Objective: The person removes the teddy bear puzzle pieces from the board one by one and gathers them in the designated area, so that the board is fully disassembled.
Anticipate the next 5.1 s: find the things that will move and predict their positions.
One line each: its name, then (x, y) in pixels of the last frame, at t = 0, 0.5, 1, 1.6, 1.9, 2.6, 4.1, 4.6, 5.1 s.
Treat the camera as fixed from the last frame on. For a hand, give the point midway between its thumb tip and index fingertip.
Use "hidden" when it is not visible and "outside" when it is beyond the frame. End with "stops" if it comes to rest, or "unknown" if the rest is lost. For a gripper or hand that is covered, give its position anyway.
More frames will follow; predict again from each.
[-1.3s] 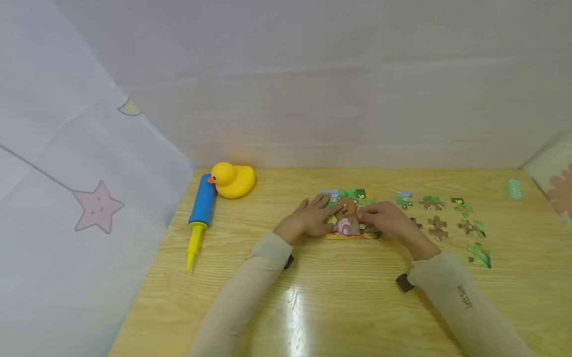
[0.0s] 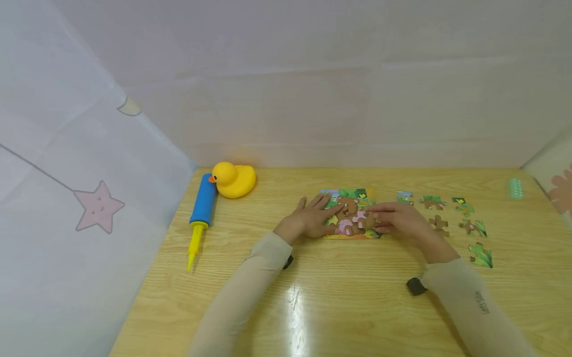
pink and brown puzzle piece: (365, 220) (380, 222) (397, 230) (421, 236) (429, 240) (439, 250) (441, 254) stops
right hand: (364, 212) (379, 213) (397, 220) (416, 227) (424, 230) (437, 240) (452, 235) (416, 221) (378, 210)

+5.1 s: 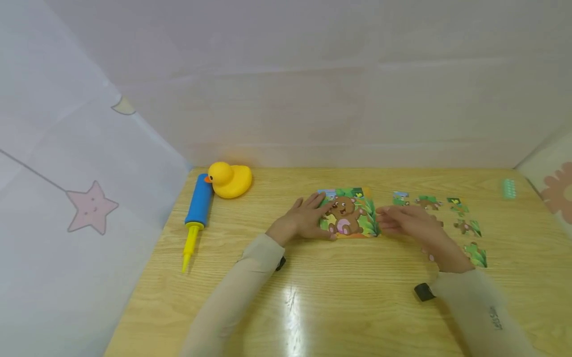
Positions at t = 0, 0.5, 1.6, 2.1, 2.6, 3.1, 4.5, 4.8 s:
yellow and brown corner puzzle piece: (329, 224) (329, 224) (329, 224) (329, 224) (331, 224) (331, 224) (340, 223) (353, 222)
right hand: (375, 210) (350, 209) (338, 211) (334, 212) (331, 214) (330, 214) (344, 216) (354, 215)

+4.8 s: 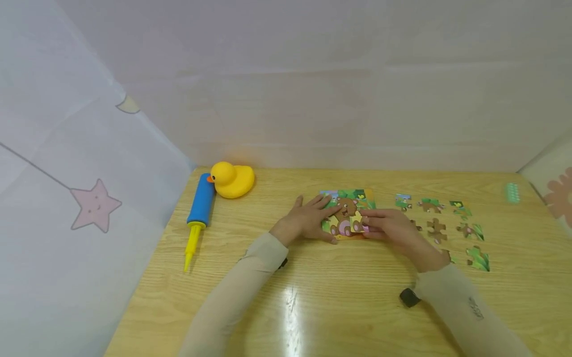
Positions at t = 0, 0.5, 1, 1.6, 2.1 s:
yellow and brown corner puzzle piece: (355, 224) (386, 232) (401, 243) (406, 246) (409, 248)
right hand: (357, 217) (383, 225) (399, 235) (405, 237) (410, 236)

